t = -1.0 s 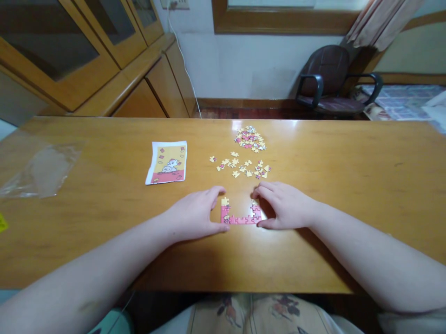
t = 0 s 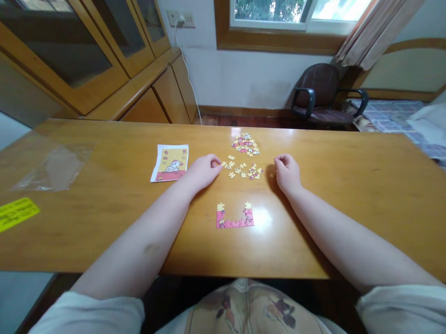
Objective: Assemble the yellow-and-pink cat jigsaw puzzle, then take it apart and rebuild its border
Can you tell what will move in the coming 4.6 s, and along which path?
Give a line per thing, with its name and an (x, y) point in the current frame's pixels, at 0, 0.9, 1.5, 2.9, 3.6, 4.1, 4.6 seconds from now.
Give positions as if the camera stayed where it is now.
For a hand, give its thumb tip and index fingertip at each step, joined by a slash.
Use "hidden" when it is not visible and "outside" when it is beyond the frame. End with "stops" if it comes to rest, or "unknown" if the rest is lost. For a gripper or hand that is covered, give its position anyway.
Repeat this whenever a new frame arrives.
yellow patterned edge puzzle piece: (252, 175) (252, 175) (247, 185) (246, 180) stops
left hand: (221, 167)/(220, 166) (221, 164)/(221, 165) (221, 165)/(222, 167) (228, 171)/(229, 171) (238, 188)/(244, 181) stops
right hand: (276, 159)/(275, 161) (259, 179)/(259, 179) (253, 184)/(251, 183) (258, 172)/(249, 167) (259, 177)/(255, 175) (260, 177)/(258, 177) (262, 184)/(260, 183)

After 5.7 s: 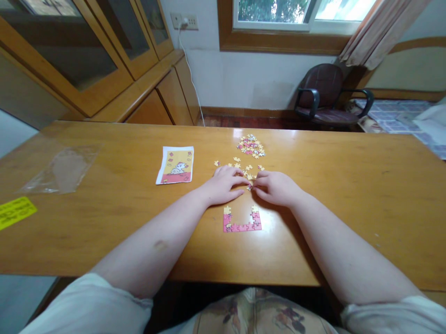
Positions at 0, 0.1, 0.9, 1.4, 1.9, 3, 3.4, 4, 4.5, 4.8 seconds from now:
pink and yellow puzzle piece: hidden hidden hidden (255, 175) (258, 178) (251, 180) (250, 182) (269, 175) stops
left hand: (244, 192)/(250, 185) (244, 191)/(250, 185) (244, 191)/(250, 187) (244, 189)/(249, 186) (244, 188)/(249, 186) (243, 189)/(249, 184) (243, 190)/(249, 185) (243, 190)/(250, 184) (237, 178)/(240, 175) (237, 178)/(240, 175)
right hand: (255, 189)/(253, 190) (255, 189)/(253, 190) (255, 177)/(249, 176) (258, 175)/(253, 175) (258, 179)/(258, 176) (254, 190)/(253, 189) (254, 190)/(251, 191) (279, 162)/(276, 170) (266, 172)/(268, 174) (267, 172)/(267, 174)

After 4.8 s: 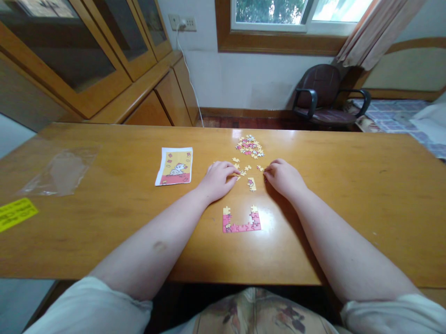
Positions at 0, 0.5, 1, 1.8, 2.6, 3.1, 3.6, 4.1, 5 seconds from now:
yellow puzzle piece with red spot: hidden hidden hidden (236, 178) (226, 182) stops
left hand: (236, 178)/(239, 176) (237, 177)/(240, 174) (246, 198)/(246, 195) (227, 183)/(238, 181) (216, 167)/(222, 167) (216, 168)/(222, 163) (212, 167)/(217, 158) (212, 166)/(217, 164) (215, 164)/(222, 161)
right hand: (265, 173)/(266, 174) (246, 191)/(242, 186) (250, 178)/(247, 177) (264, 164)/(263, 169) (263, 175)/(262, 174) (259, 173)/(256, 173) stops

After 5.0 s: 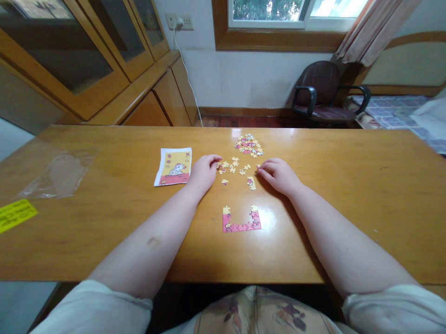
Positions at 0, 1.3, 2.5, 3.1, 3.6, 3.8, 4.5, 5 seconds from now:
left hand: (215, 163)/(221, 160) (217, 169)/(220, 169) (221, 169)/(225, 163) (226, 172)/(228, 163) (228, 173)/(234, 172) (228, 174)/(235, 170) (228, 174)/(235, 169) (228, 174)/(231, 173)
right hand: (259, 170)/(258, 173) (251, 190)/(249, 178) (263, 170)/(258, 171) (257, 177)/(252, 178) (255, 175)/(253, 174) stops

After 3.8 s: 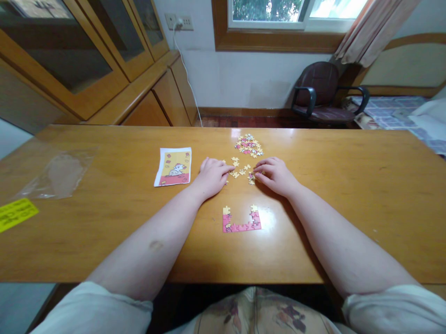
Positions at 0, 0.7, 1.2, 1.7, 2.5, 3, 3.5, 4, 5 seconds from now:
yellow and red puzzle piece: hidden hidden (228, 174) (239, 180) (244, 183) (249, 186) stops
left hand: (228, 174)/(235, 170) (228, 174)/(235, 169) (228, 174)/(231, 174) (241, 179)/(238, 176) (243, 180)/(238, 179) (243, 187)/(248, 186) (244, 191)/(248, 189) (244, 191)/(248, 188) (237, 181)/(240, 180)
right hand: (255, 175)/(253, 175) (256, 175)/(253, 175) (256, 174)/(254, 175) (251, 185)/(251, 179) (247, 184)/(248, 180) (256, 188)/(254, 186) (256, 189)/(254, 187) (255, 189)/(255, 189) (252, 184)/(251, 180)

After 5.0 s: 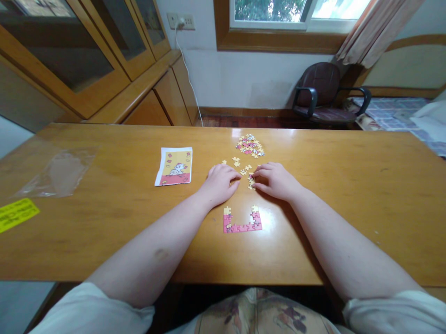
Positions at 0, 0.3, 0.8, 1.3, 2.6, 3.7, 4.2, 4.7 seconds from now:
plain yellow puzzle piece: (244, 173) (244, 173) (244, 173) (244, 173) (234, 166) stops
left hand: (238, 182)/(241, 180) (229, 174)/(234, 173) (229, 175)/(234, 176) (231, 177)/(238, 174) (224, 168)/(230, 166) (218, 169)/(221, 170) (218, 168)/(222, 168) (227, 179)/(230, 179)
right hand: (253, 185)/(252, 180) (255, 179)/(253, 178) (270, 162)/(267, 167) (271, 162)/(267, 167) (261, 168)/(260, 167) stops

